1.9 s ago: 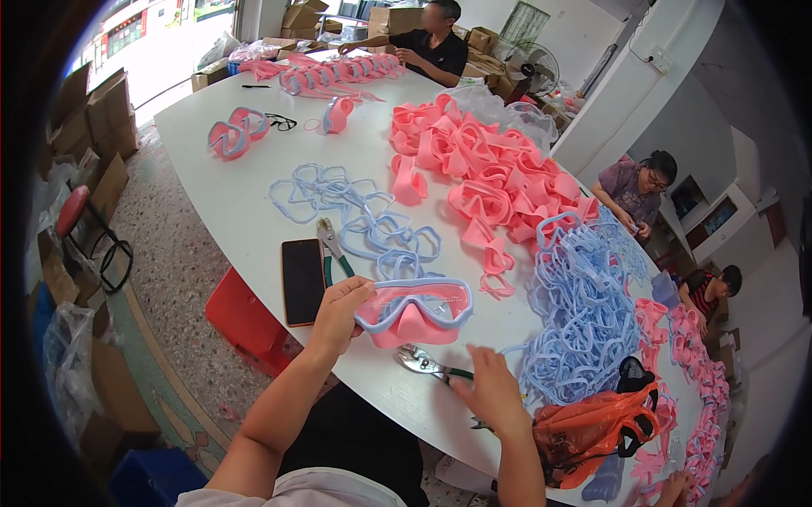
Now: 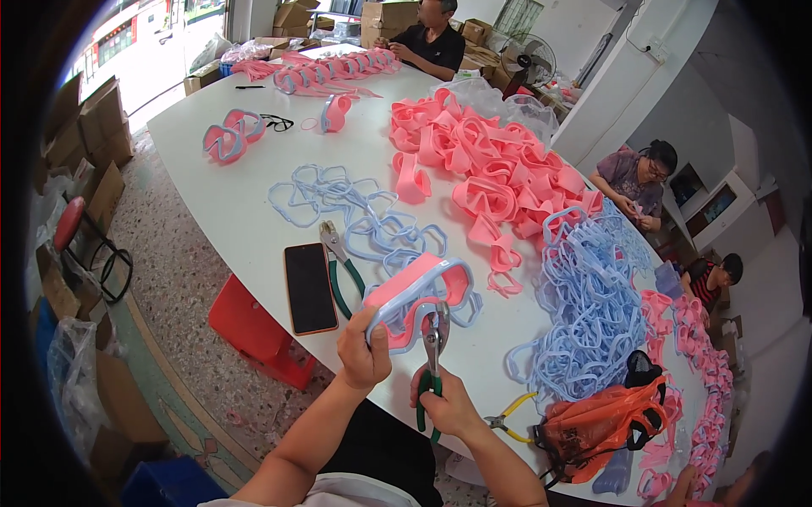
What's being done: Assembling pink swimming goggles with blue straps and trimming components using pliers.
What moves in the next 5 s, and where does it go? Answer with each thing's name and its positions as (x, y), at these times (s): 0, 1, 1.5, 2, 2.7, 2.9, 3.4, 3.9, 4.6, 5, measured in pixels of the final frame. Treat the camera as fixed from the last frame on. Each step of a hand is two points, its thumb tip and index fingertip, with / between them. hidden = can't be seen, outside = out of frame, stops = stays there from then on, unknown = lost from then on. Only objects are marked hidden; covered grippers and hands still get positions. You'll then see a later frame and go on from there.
pink goggles with blue rim: (416, 299) (422, 305) (442, 328) (548, 317) hidden hidden hidden hidden hidden hidden
green-handled pliers: (433, 361) (471, 362) (478, 369) stops
light blue goggle frame: hidden hidden hidden hidden (434, 303) (434, 303) (430, 304) (447, 329) (417, 363) (437, 375)
pink silicone goggle skirt: (494, 243) (494, 243) (494, 243) (494, 243) (494, 243) (494, 243) (494, 243) (494, 243) (491, 249) (495, 336)
light blue goggle frame: hidden hidden hidden hidden hidden hidden hidden (420, 272) (464, 279) (464, 279)
left hand: (378, 327)/(373, 307) (368, 281)/(380, 284) (390, 305)/(400, 300) (406, 334)/(405, 307) (386, 353)/(388, 333) (392, 353)/(396, 333) (396, 352)/(400, 330) (406, 333)/(413, 316) (377, 319)/(400, 328) (383, 339)/(400, 347)
right hand: (427, 398)/(416, 383) (470, 381)/(489, 372) (503, 348)/(484, 335) (595, 330)/(592, 325) (560, 285)/(562, 270) (462, 281)/(466, 272) (456, 280)/(455, 268) (463, 291)/(446, 276) (509, 241)/(518, 228) (520, 337)/(536, 312)

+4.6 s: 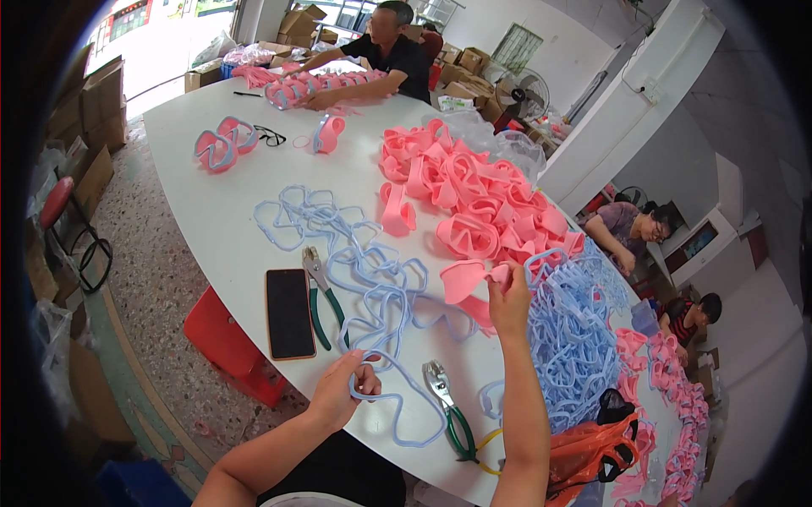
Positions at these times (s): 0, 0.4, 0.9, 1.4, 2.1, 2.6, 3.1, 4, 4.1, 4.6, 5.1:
light blue goggle frame: (397, 397) (415, 409) (431, 417) (432, 443) (430, 428) (424, 437) (423, 441) (428, 452) (429, 452) (441, 442) (441, 434)
pink silicone goggle skirt: (475, 286) (474, 373) (441, 410) (428, 420) (436, 412) (426, 428) (422, 434) (419, 452) (420, 453) (434, 445) (430, 442)
left hand: (358, 349)/(380, 359) (362, 369)/(378, 377) (372, 376)/(392, 385) (391, 410)/(394, 395) (403, 412)/(410, 396) (397, 416)/(404, 405) (394, 418)/(402, 403) (390, 443)/(400, 428) (388, 445)/(408, 429) (408, 432)/(428, 411) (412, 412)/(428, 401)
right hand: (492, 280)/(502, 267) (498, 375)/(515, 352) (458, 445)/(470, 425) (451, 467)/(469, 450) (449, 433)/(467, 420) (450, 443)/(458, 428) (446, 453)/(453, 422) (446, 463)/(451, 434) (446, 465)/(449, 434) (458, 450)/(473, 428) (467, 462)/(472, 443)

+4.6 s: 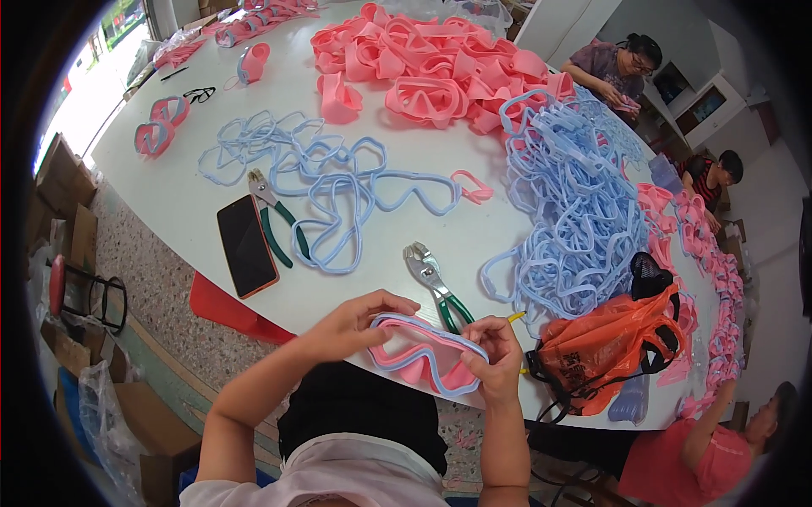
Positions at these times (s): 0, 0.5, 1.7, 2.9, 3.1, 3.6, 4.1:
light blue goggle frame: (428, 352) (431, 340) (426, 352) (435, 350) (439, 351) (426, 347) (433, 325)
left hand: (391, 345)/(411, 313) (395, 318)/(409, 300) (389, 326)/(401, 313) (398, 335)/(414, 313) (401, 337)/(418, 314) (386, 329)/(402, 307) (391, 335)/(409, 315)
right hand: (458, 356)/(472, 324) (478, 368)/(482, 341) (467, 361)/(482, 334) (466, 377)/(455, 349) (474, 372)/(462, 335) (477, 382)/(451, 347) (460, 356)/(461, 334)

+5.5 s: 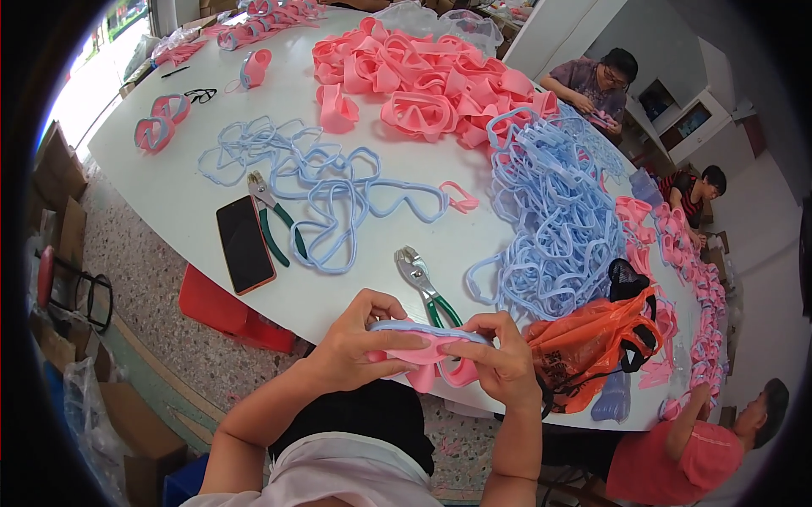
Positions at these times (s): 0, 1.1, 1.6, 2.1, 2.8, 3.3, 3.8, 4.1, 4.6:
light blue goggle frame: (429, 332) (426, 343) (420, 329) (422, 326) (389, 298) (396, 296) (436, 317) (447, 324) (459, 322)
pink silicone goggle skirt: (426, 356) (428, 352) (420, 338) (422, 334) (387, 308) (394, 307) (435, 327) (449, 332) (459, 333)
clear goggle lens: hidden hidden hidden hidden hidden (608, 399) (662, 378) (444, 322) (447, 354)
left hand: (407, 363)/(422, 336) (413, 372)/(420, 306) (404, 366)/(381, 318) (408, 359)/(364, 316) (361, 323)/(341, 277) (360, 321)/(345, 276) (412, 341)/(393, 291) (440, 357)/(414, 293) (455, 377)/(425, 329)
right hand: (472, 351)/(448, 343) (458, 337)/(457, 315) (482, 337)/(478, 309) (487, 324)/(479, 302) (651, 360)/(658, 349) (616, 397)/(627, 393) (658, 367)/(662, 359) (495, 342)/(492, 312) (484, 357)/(471, 325)

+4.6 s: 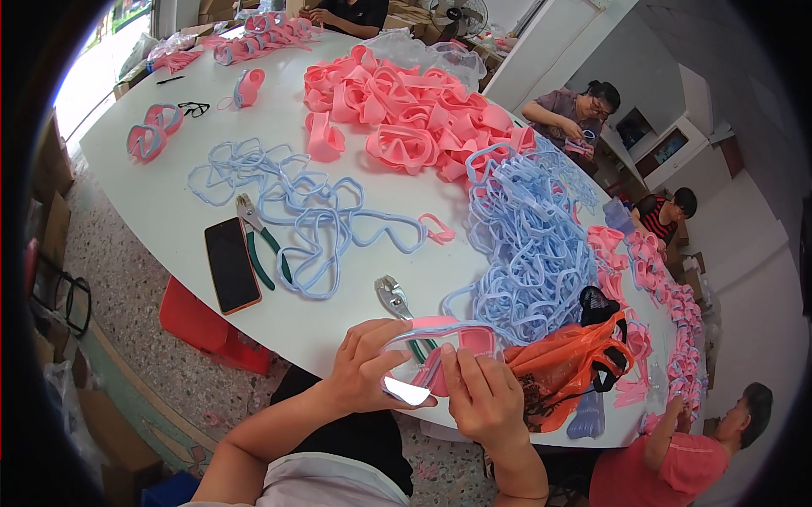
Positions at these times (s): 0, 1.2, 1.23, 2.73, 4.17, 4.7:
light blue goggle frame: (438, 346) (428, 348) (428, 348) (420, 339) (416, 308) (416, 315)
pink silicone goggle skirt: (438, 356) (429, 360) (429, 360) (417, 345) (414, 316) (412, 323)
clear goggle lens: (428, 375) (422, 370) (423, 370) (419, 340) (416, 305) (415, 312)
left hand: (434, 397)/(407, 352) (423, 400)/(404, 367) (422, 400)/(404, 367) (398, 360)/(410, 315) (373, 304)/(372, 263) (375, 335)/(380, 285)
right hand: (462, 378)/(449, 349) (452, 375)/(441, 347) (452, 375)/(441, 347) (443, 346)/(445, 329) (462, 333)/(471, 309) (459, 333)/(466, 316)

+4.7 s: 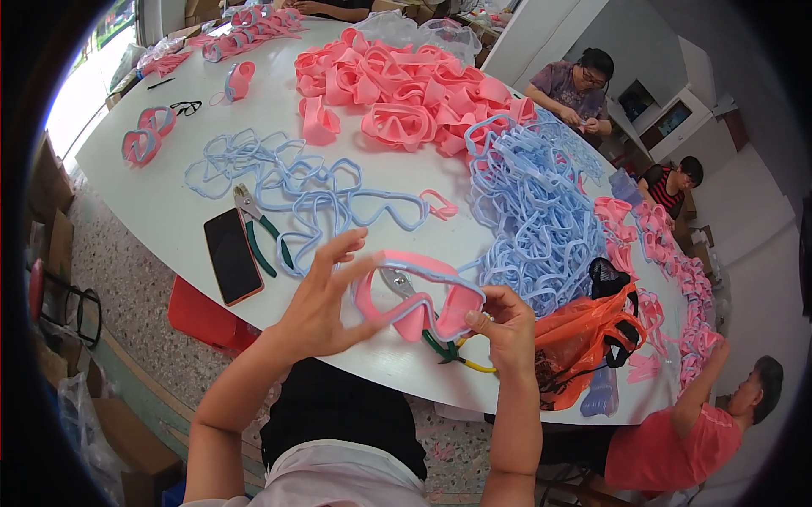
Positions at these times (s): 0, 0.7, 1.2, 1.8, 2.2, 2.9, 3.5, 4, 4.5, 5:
light blue goggle frame: (420, 293) (388, 306) (384, 320) (323, 305) (315, 310) (308, 312) (303, 317) (288, 324) (290, 318) (277, 324)
pink silicone goggle skirt: (416, 302) (390, 316) (385, 331) (324, 315) (316, 320) (309, 323) (305, 327) (291, 335) (292, 328) (281, 333)
clear goggle lens: (419, 290) (388, 299) (384, 312) (325, 301) (318, 305) (311, 307) (306, 310) (291, 316) (290, 313) (277, 317)
light blue goggle rim: hidden hidden hidden hidden hidden hidden (532, 182) (519, 190) (449, 265) (401, 264)
left hand: (377, 315)/(379, 263) (362, 339)/(369, 300) (362, 349)/(368, 315) (309, 343)/(293, 302) (297, 350)/(280, 306) (292, 351)/(275, 309) (290, 358)/(270, 315) (273, 366)/(255, 322) (278, 359)/(260, 320) (269, 361)/(250, 325)
right hand: (465, 310)/(471, 292) (444, 348)/(445, 331) (442, 316)/(441, 293) (463, 367)/(473, 347) (521, 289)/(526, 282) (492, 196)/(492, 191) (550, 159)/(545, 164) (547, 157)/(543, 156) (438, 232)/(432, 218) (416, 248)/(417, 241)

